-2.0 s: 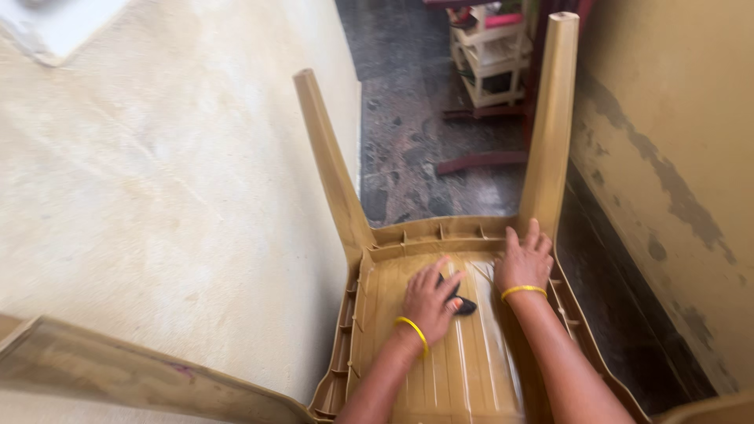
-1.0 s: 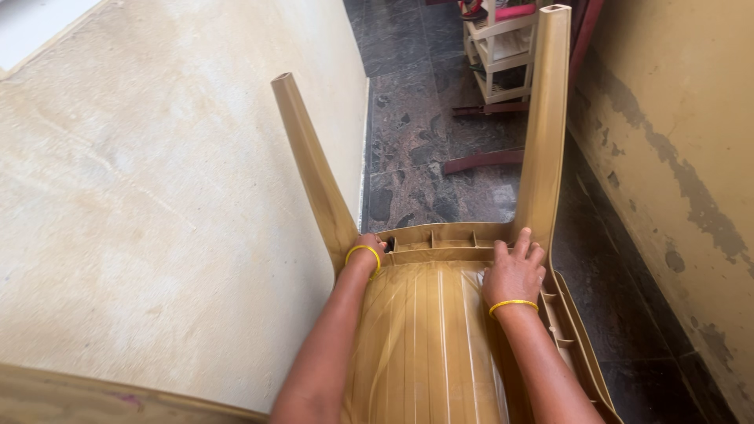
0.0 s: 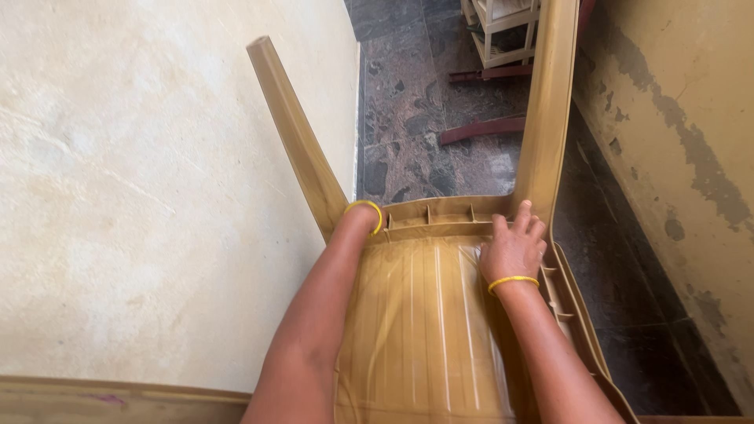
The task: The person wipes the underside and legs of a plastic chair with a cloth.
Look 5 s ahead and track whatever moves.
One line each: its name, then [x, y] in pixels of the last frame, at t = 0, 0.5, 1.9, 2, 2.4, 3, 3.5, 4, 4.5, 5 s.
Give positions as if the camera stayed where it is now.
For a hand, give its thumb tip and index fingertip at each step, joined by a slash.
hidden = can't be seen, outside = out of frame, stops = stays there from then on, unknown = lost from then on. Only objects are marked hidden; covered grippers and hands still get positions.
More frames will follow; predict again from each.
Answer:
black cloth: [370, 209] [369, 218] [339, 183] [338, 179] [269, 48] [337, 226] [343, 249] [341, 238] [342, 244] [342, 280]
left hand: [378, 219]/[374, 218] [364, 201]/[371, 194] [351, 207]/[350, 199] [346, 203]/[345, 188] [256, 72]/[258, 30] [345, 250]/[339, 213] [327, 255]/[334, 242] [344, 247]/[343, 247] [342, 262]/[344, 256] [324, 281]/[332, 271]

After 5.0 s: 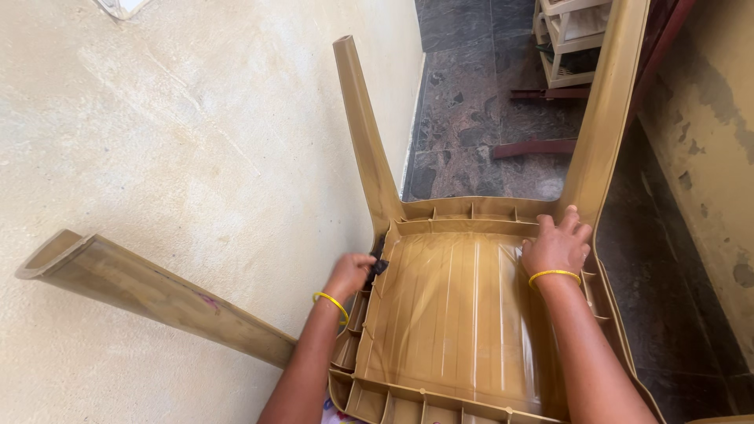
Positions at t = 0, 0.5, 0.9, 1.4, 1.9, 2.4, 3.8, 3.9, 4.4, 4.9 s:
black cloth: [376, 266] [379, 270] [356, 277] [369, 303] [379, 267] [410, 249] [481, 272] [481, 272] [463, 243] [429, 224]
left hand: [360, 263]/[368, 256] [372, 283]/[378, 276] [340, 282]/[347, 270] [359, 318]/[362, 319] [354, 259]/[365, 254] [404, 254]/[403, 254] [396, 252]/[373, 227] [394, 254]/[372, 232] [392, 257]/[383, 242] [388, 263]/[382, 242]
right hand: [526, 245]/[542, 219] [531, 246]/[547, 218] [530, 245]/[545, 220] [533, 243]/[549, 218] [530, 243]/[545, 217] [530, 245]/[544, 217] [518, 225]/[525, 219] [491, 234]/[498, 230] [458, 247]/[456, 228] [425, 244]/[425, 236]

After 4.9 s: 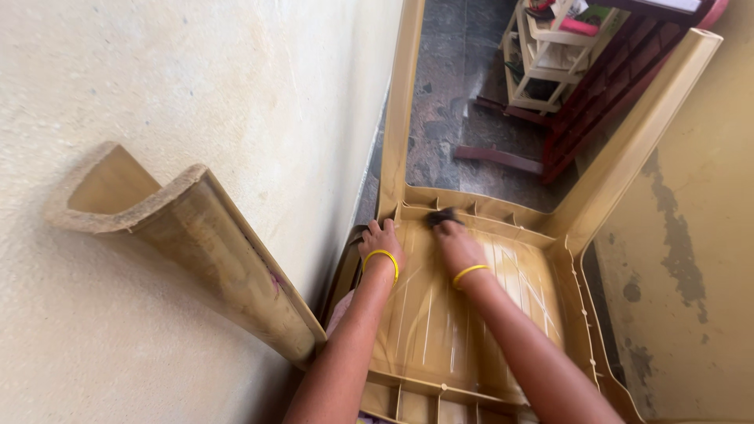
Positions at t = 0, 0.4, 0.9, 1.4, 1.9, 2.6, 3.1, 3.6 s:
black cloth: [443, 218] [545, 242] [565, 358] [512, 302] [382, 347] [533, 328] [521, 304] [490, 210]
left hand: [394, 251]/[389, 227] [394, 246]/[387, 225] [392, 247]/[387, 225] [393, 248]/[386, 226] [394, 243]/[386, 227] [409, 239]/[404, 203] [459, 259]/[450, 234] [458, 256]/[451, 233]
right hand: [440, 237]/[438, 230] [538, 257]/[536, 252] [572, 392]/[566, 394] [536, 305]/[532, 289] [408, 372]/[394, 373] [588, 312]/[562, 294] [535, 323]/[533, 307] [489, 188]/[490, 178]

